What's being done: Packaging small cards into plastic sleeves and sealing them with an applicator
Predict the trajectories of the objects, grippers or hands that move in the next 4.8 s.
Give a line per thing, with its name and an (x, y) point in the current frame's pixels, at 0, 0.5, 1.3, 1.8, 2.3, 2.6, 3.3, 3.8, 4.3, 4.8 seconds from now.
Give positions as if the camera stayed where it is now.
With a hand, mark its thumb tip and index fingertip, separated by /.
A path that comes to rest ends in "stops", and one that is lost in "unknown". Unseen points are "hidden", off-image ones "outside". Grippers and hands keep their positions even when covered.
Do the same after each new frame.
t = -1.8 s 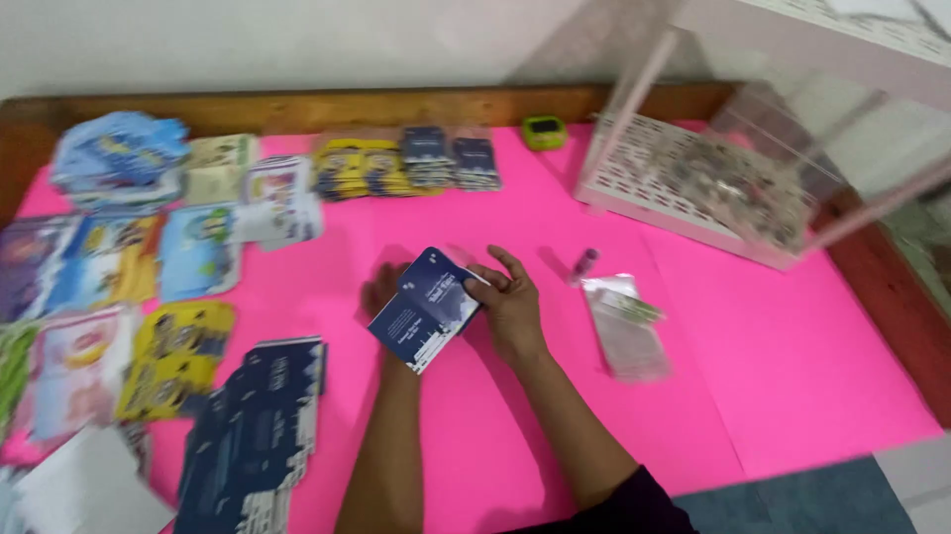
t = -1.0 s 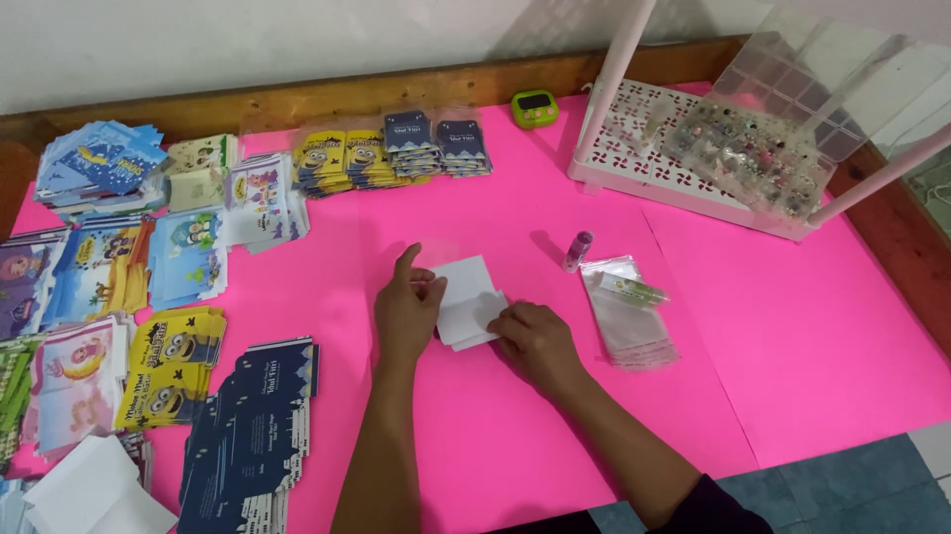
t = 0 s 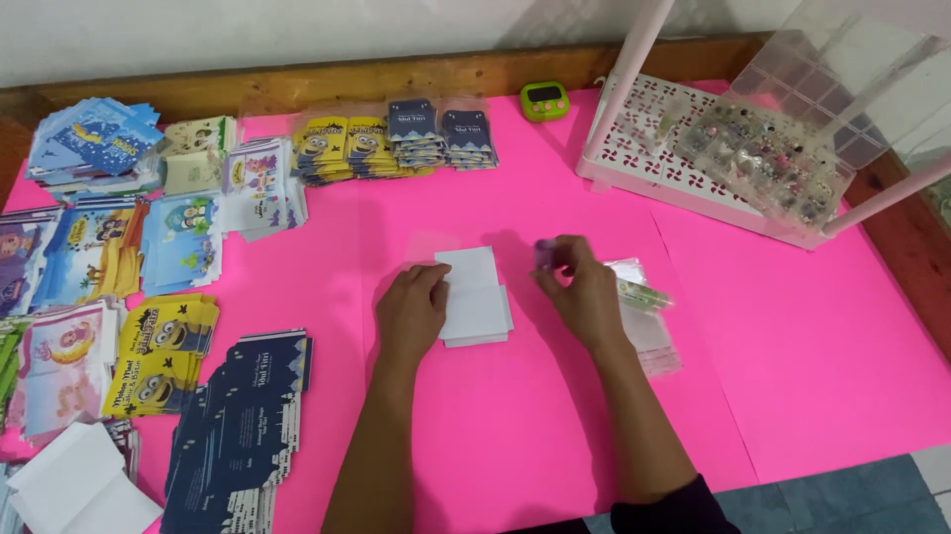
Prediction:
purple and white glue stick: (547, 255) (520, 285) (525, 273) (522, 269) (515, 271) (513, 271) (518, 296) (519, 302) (474, 322) (467, 328)
right hand: (535, 277)/(551, 251) (524, 298)/(524, 261) (517, 288)/(530, 261) (517, 282)/(542, 234) (511, 284)/(524, 242) (509, 283)/(511, 254) (519, 311)/(513, 283) (519, 320)/(511, 292) (467, 338)/(462, 312) (463, 345)/(454, 322)

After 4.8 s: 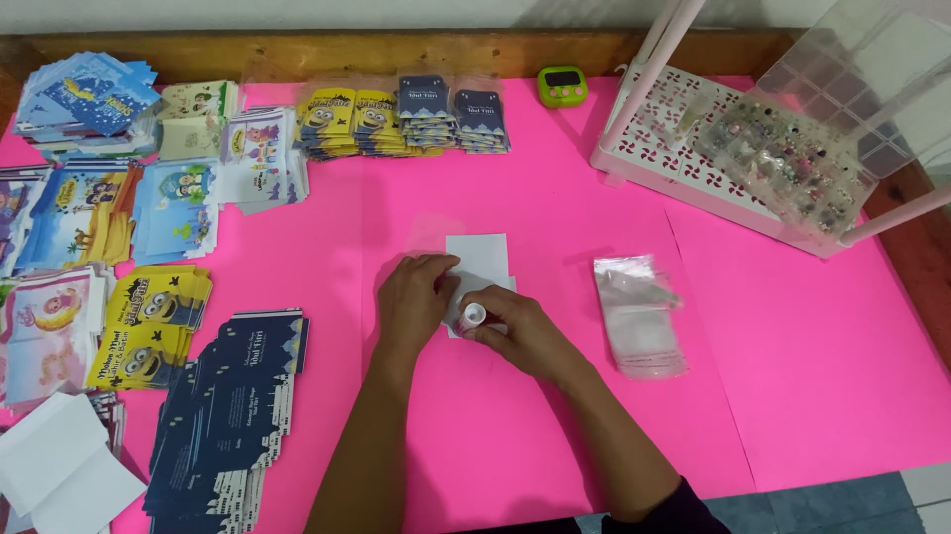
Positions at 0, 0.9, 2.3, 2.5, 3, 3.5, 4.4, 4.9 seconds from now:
purple and white glue stick: (471, 317) (485, 316) (569, 269) (571, 267) (561, 271) stops
left hand: (447, 281)/(456, 264) (446, 281)/(455, 263) (470, 295)/(472, 276) (495, 345)/(498, 304) (482, 332)/(490, 313) (476, 322)/(492, 305) (462, 319)/(460, 273) (462, 323)/(488, 320)
right hand: (465, 335)/(458, 310) (483, 334)/(470, 304) (558, 290)/(570, 264) (559, 288)/(573, 261) (549, 312)/(545, 304) (505, 322)/(505, 314) (505, 322)/(523, 307) (516, 314)/(503, 309)

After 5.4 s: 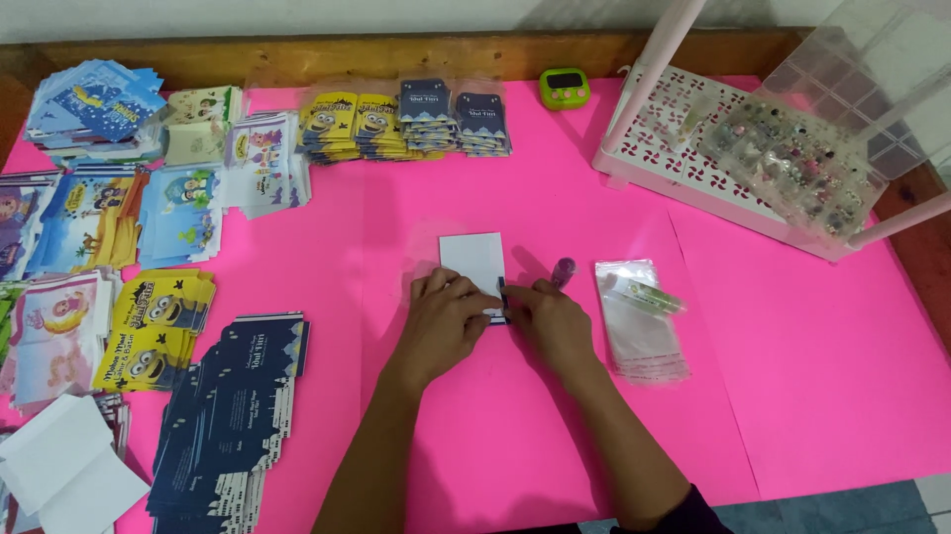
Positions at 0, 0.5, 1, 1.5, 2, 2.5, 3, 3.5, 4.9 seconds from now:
navy blue card envelope: (473, 274) (473, 274) (470, 281) (473, 283) (473, 303) (473, 306) stops
clear plastic sleeve: (428, 243) (428, 243) (428, 243) (447, 231) (455, 251) stops
left hand: (482, 318)/(497, 313) (480, 315)/(490, 306) (439, 265)/(432, 234) (445, 271)/(446, 239) (436, 288)/(464, 278) (436, 282)/(461, 288) (471, 298)/(463, 285) (471, 299)/(482, 286) (446, 294)/(440, 292)
right hand: (518, 309)/(503, 298) (513, 314)/(507, 292) (512, 320)/(503, 288) (508, 319)/(500, 286) (508, 320)/(501, 289) (514, 320)/(506, 287) (508, 313)/(502, 297) (504, 313)/(497, 289) (480, 318)/(487, 291)

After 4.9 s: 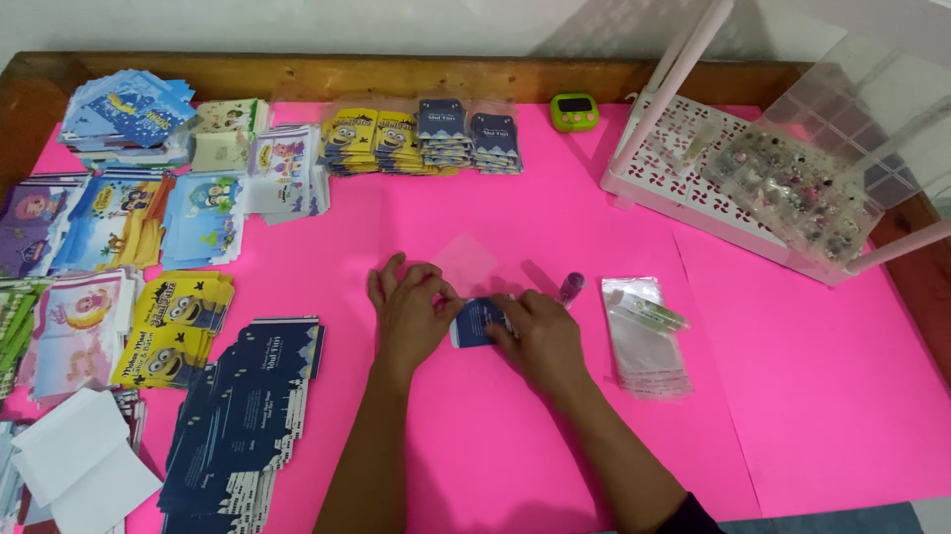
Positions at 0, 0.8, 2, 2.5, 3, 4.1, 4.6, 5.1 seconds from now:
navy blue card envelope: (480, 322) (476, 310) (387, 252) (403, 251) (437, 270) (467, 294) (468, 282) (470, 271)
clear plastic sleeve: (467, 263) (467, 263) (472, 292) (468, 322) (473, 348) (491, 355) stops
left hand: (457, 303)/(451, 302) (456, 282)/(461, 272) (371, 265)/(334, 247) (393, 271)/(405, 255) (437, 271)/(438, 272) (466, 299)/(462, 300) (452, 285)/(462, 285) (447, 287)/(434, 237)
right hand: (490, 328)/(498, 302) (497, 318)/(507, 286) (462, 345)/(463, 313) (471, 333)/(468, 304) (484, 325)/(490, 298) (503, 310)/(510, 282) (490, 318)/(499, 292) (480, 329)/(483, 313)

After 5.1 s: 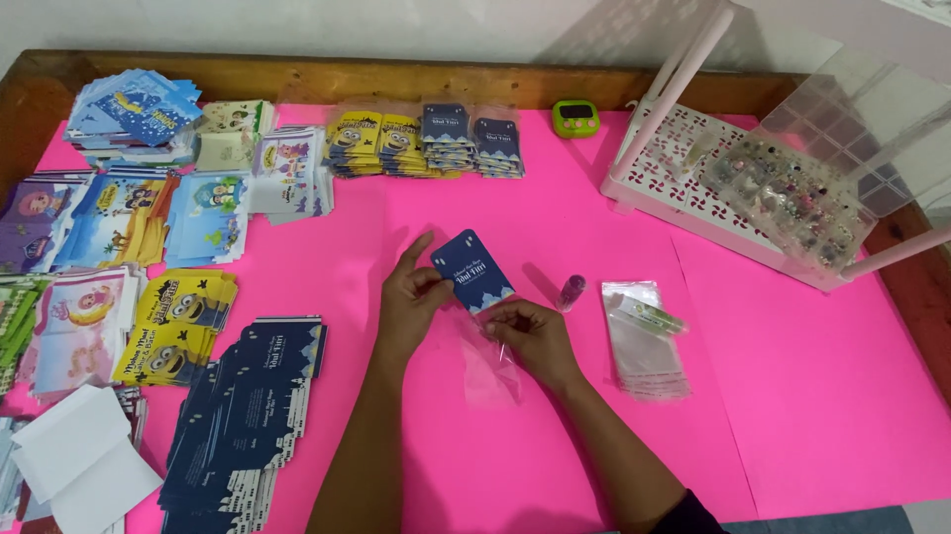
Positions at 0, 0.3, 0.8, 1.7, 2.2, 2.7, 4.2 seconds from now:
left hand: (448, 288)/(435, 238) (446, 284)/(442, 243) (453, 284)/(446, 243) (455, 285)/(452, 245) (448, 283)/(452, 244) (445, 281)/(451, 245) (447, 282)/(460, 249)
right hand: (480, 330)/(483, 315) (485, 322)/(486, 312) (491, 317)/(494, 309) (497, 312)/(507, 306) (498, 310)/(509, 291) (495, 318)/(518, 270) (497, 312)/(509, 280)

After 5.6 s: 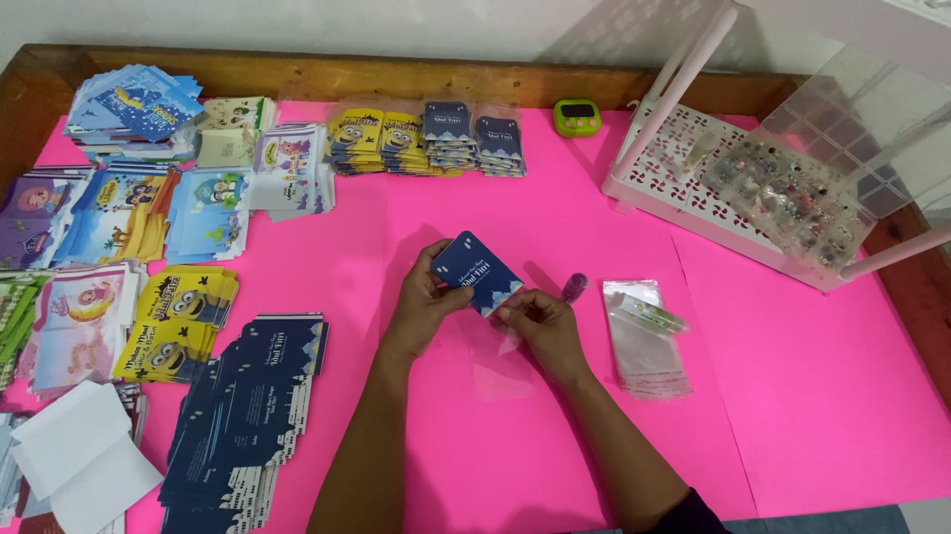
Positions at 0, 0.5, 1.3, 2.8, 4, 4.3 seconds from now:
navy blue card envelope: (477, 273) (476, 275) (479, 284) (489, 297) (499, 315) (498, 312)
left hand: (469, 292)/(453, 243) (466, 289)/(456, 247) (464, 297)/(469, 260) (471, 287)/(477, 251) (481, 304)/(483, 278) (483, 300)/(482, 276)
right hand: (493, 312)/(499, 302) (492, 317)/(502, 311) (499, 310)/(513, 299) (496, 313)/(515, 289) (502, 309)/(514, 275) (492, 323)/(509, 276)

